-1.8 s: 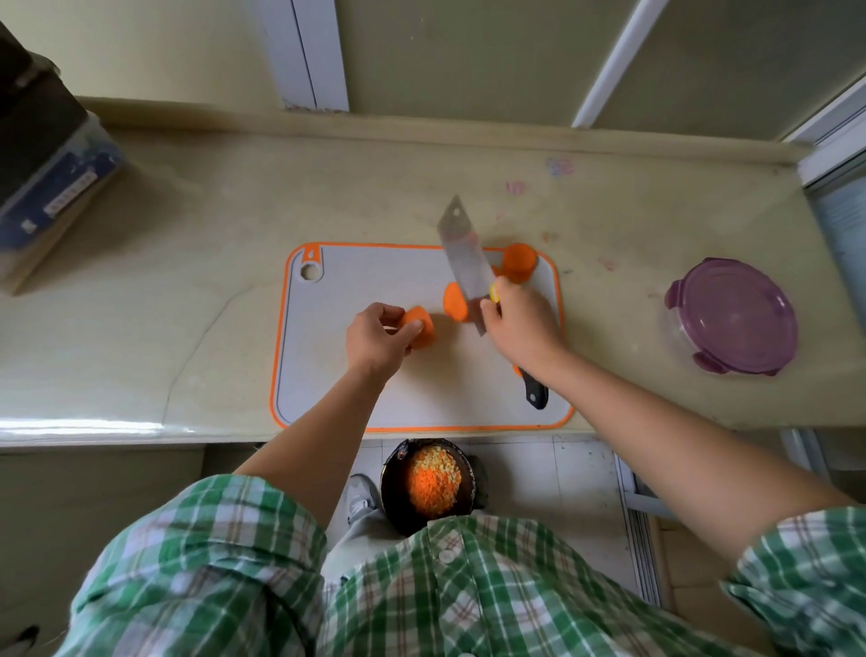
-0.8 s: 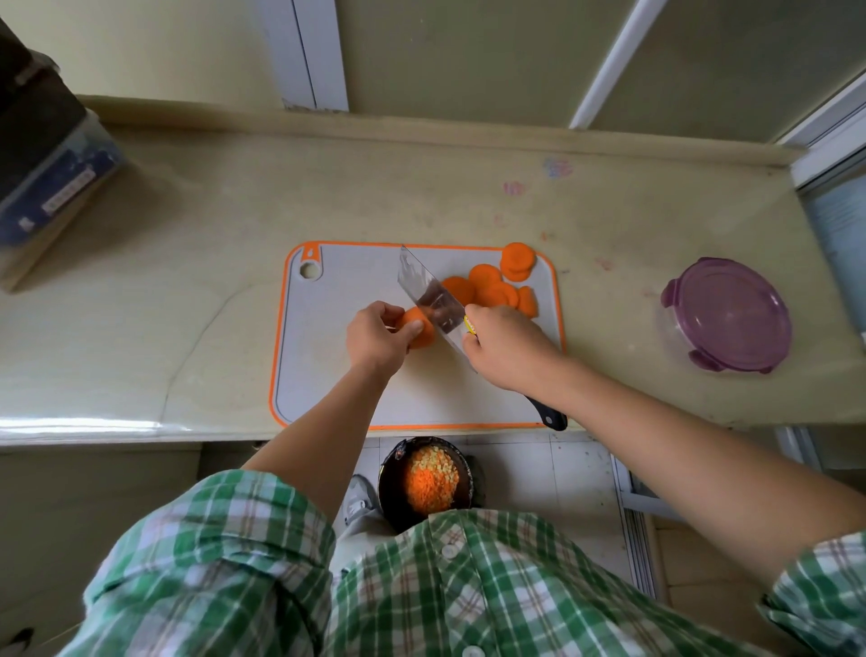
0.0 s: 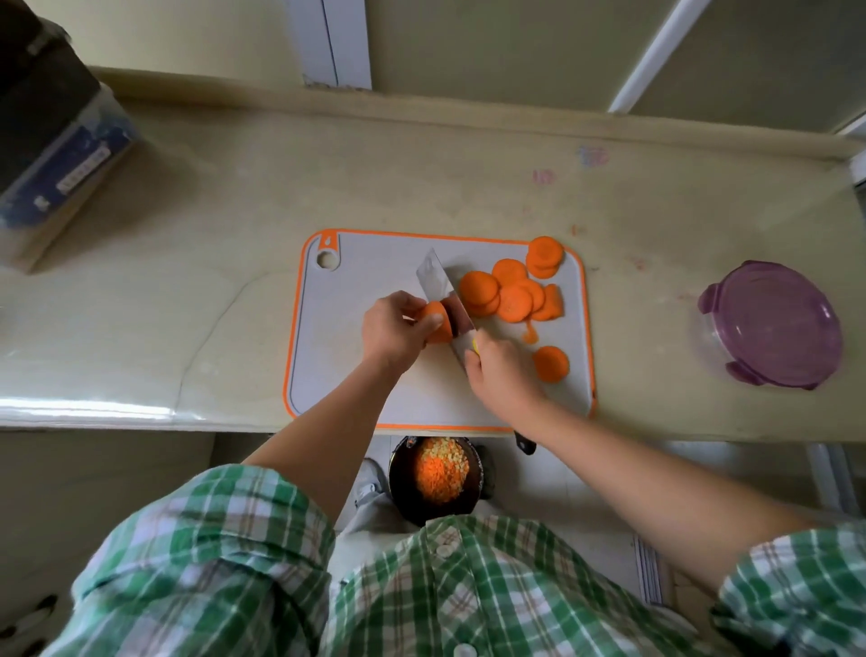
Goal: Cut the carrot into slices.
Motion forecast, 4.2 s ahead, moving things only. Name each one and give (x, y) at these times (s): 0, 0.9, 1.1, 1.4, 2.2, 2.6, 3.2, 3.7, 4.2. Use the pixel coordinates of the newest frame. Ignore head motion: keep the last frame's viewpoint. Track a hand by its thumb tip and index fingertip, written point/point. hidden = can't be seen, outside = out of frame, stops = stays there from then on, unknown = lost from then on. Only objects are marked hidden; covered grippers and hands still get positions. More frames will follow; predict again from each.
steel cleaver with black handle: (460, 325) (463, 315) (452, 309) (449, 305) (452, 313) (443, 312) (494, 295) (481, 308) (528, 307)
left hand: (438, 314)/(425, 308) (434, 314)/(424, 311) (436, 315)/(424, 311) (435, 312)/(424, 310) (449, 339)/(434, 311) (434, 322)/(426, 330) (429, 308)/(415, 298) (444, 326)/(412, 306) (445, 330)/(418, 313)
right hand: (471, 349)/(478, 355) (473, 329)/(478, 332) (464, 324)/(463, 320) (461, 325)/(462, 328) (462, 332)/(467, 336) (462, 335)/(457, 333) (497, 307)/(507, 312) (489, 319)/(506, 326) (532, 320)/(536, 327)

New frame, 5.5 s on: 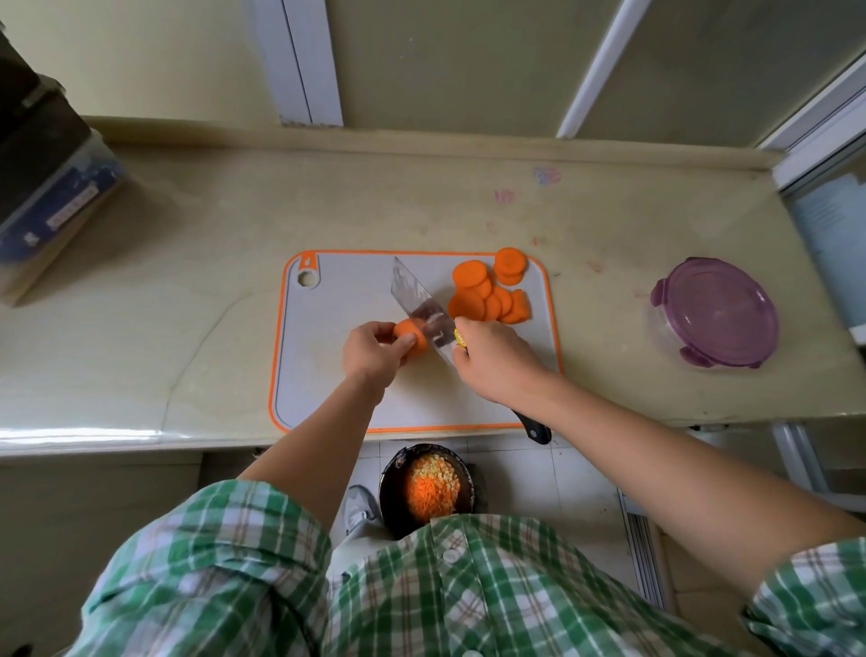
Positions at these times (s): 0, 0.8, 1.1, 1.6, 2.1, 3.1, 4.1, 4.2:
steel cleaver with black handle: (448, 335) (425, 331) (427, 322) (442, 327) (430, 325) (464, 308) (422, 313) (423, 319)
thick carrot chunk: (410, 336) (407, 337) (405, 338) (408, 337) (409, 336) (402, 343) (390, 337) (390, 336)
left hand: (408, 335)/(395, 329) (406, 336)/(405, 331) (404, 335)/(398, 322) (405, 332)/(392, 329) (406, 335)/(394, 330) (416, 337)/(396, 340) (399, 325)/(377, 320) (396, 325)/(376, 321)
right hand: (453, 338)/(457, 339) (432, 349)/(439, 352) (434, 328)/(445, 331) (447, 332)/(457, 338) (438, 332)/(443, 330) (469, 317)/(479, 325) (430, 322)/(439, 325) (432, 325)/(439, 328)

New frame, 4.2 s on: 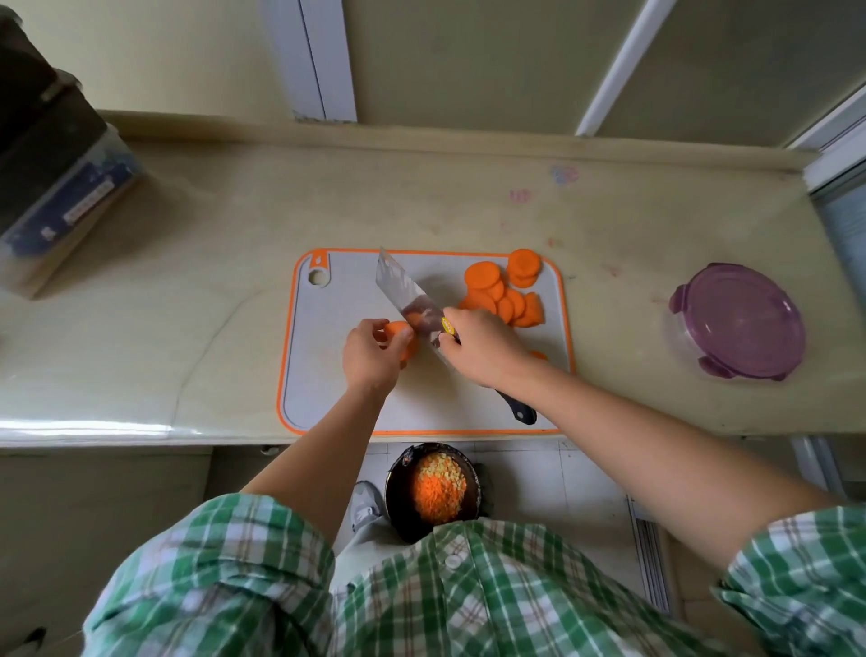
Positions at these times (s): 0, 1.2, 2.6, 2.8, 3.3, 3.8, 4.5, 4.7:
steel cleaver with black handle: (433, 322) (416, 319) (408, 306) (457, 285) (506, 286) (508, 275) (501, 286) (460, 285)
thick carrot chunk: (399, 337) (398, 334) (389, 330) (420, 324) (449, 304) (441, 301) (466, 308) (429, 311)
carrot stem end: hidden hidden hidden (385, 331) (433, 329) (433, 329) (415, 317) (348, 313)
left hand: (406, 327)/(386, 322) (402, 324)/(400, 342) (369, 310)/(385, 312) (394, 315)/(382, 309) (446, 308)/(434, 288) (438, 298)/(428, 288) (418, 312)/(414, 308) (341, 311)/(354, 323)
right hand: (442, 328)/(449, 331) (428, 331)/(429, 335) (416, 313)/(427, 319) (451, 294)/(464, 301) (471, 297)/(482, 288) (482, 277)/(488, 279) (475, 299)/(488, 289) (435, 301)/(445, 290)

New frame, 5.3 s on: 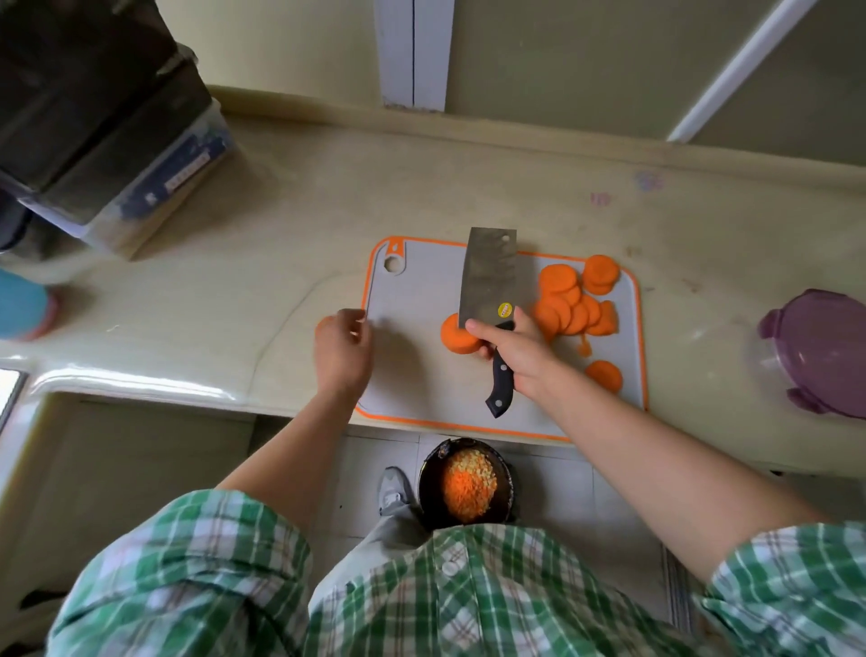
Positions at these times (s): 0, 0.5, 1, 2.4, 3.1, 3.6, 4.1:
steel cleaver with black handle: (492, 306) (534, 317) (501, 332) (528, 333) (500, 330) (523, 325) (522, 339)
thick carrot chunk: (461, 333) (457, 341) (472, 339) (480, 334) stops
carrot stem end: (372, 319) (331, 331) stops
left hand: (367, 321)/(366, 317) (467, 343)/(445, 332) (476, 323)/(460, 333) (484, 322)/(466, 315) (479, 325)/(476, 328) (480, 323)/(478, 325) (481, 324)/(483, 331)
right hand: (465, 325)/(481, 311) (518, 344)/(525, 324) (515, 360)/(519, 355) (546, 347)/(546, 352) (502, 358)/(510, 367) (539, 340)/(542, 344) (537, 356)/(545, 367)

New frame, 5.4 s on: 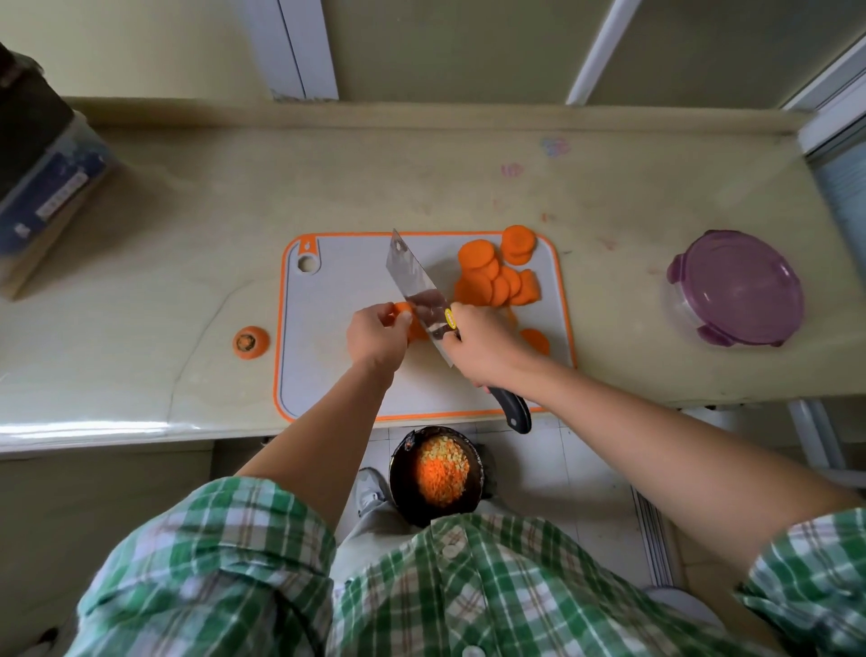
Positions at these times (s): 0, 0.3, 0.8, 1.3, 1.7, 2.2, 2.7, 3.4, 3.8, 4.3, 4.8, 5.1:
steel cleaver with black handle: (436, 313) (429, 314) (417, 302) (425, 315) (425, 316) (415, 308) (425, 292) (415, 295) (423, 301) (431, 305) (428, 306) (421, 304)
right hand: (451, 326)/(457, 331) (441, 331)/(447, 336) (428, 320)/(429, 323) (438, 342)/(442, 345) (439, 339)/(441, 343) (423, 329)/(426, 328) (438, 306)/(443, 311) (425, 310)/(426, 313) (438, 313)/(444, 320) (448, 319)/(454, 323) (444, 318)/(446, 324) (435, 316)/(439, 324)

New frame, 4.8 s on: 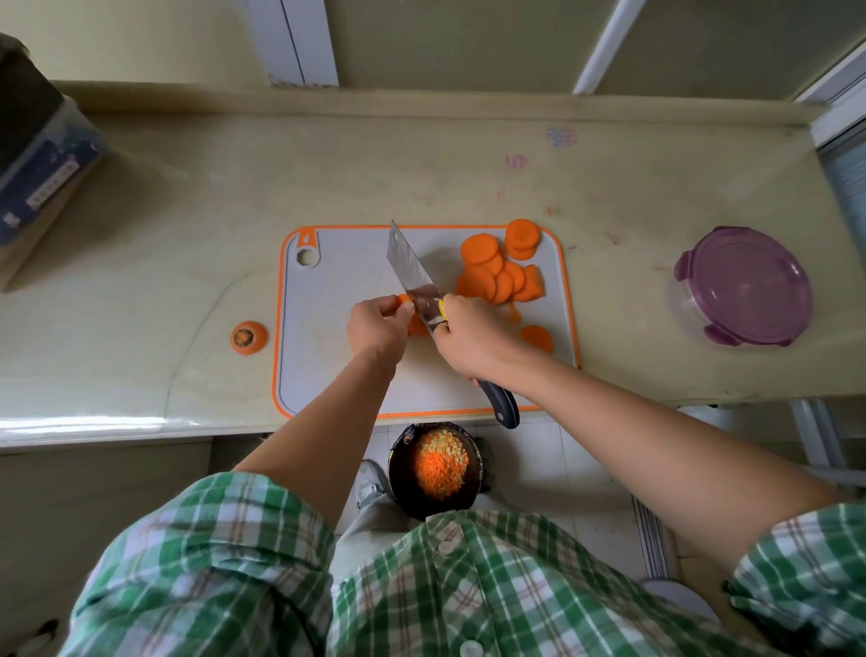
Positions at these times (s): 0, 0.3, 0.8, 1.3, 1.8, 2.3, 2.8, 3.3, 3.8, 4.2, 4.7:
steel cleaver with black handle: (430, 303) (424, 302) (416, 295) (419, 301) (418, 302) (424, 308) (420, 306) (434, 292) (433, 307) (431, 296) (490, 276)
thick carrot chunk: (407, 313) (406, 313) (404, 309) (404, 308) (405, 309) (412, 319) (412, 318) (409, 319) (409, 320) (395, 316) (370, 308)
left hand: (404, 301)/(412, 303) (403, 299)/(415, 310) (399, 298)/(409, 320) (399, 294)/(408, 319) (400, 291)/(405, 320) (410, 303)/(414, 328) (411, 298)/(418, 322) (403, 302)/(413, 318) (402, 303)/(404, 298) (385, 317)/(396, 311) (384, 299)/(368, 277)
right hand: (446, 316)/(449, 322) (438, 314)/(442, 323) (425, 308)/(422, 312) (428, 318)/(430, 322) (423, 319)/(424, 323) (432, 328)/(431, 333) (425, 332)/(428, 327) (443, 308)/(449, 321) (448, 322)/(457, 332) (442, 313)/(452, 319) (491, 291)/(493, 296)

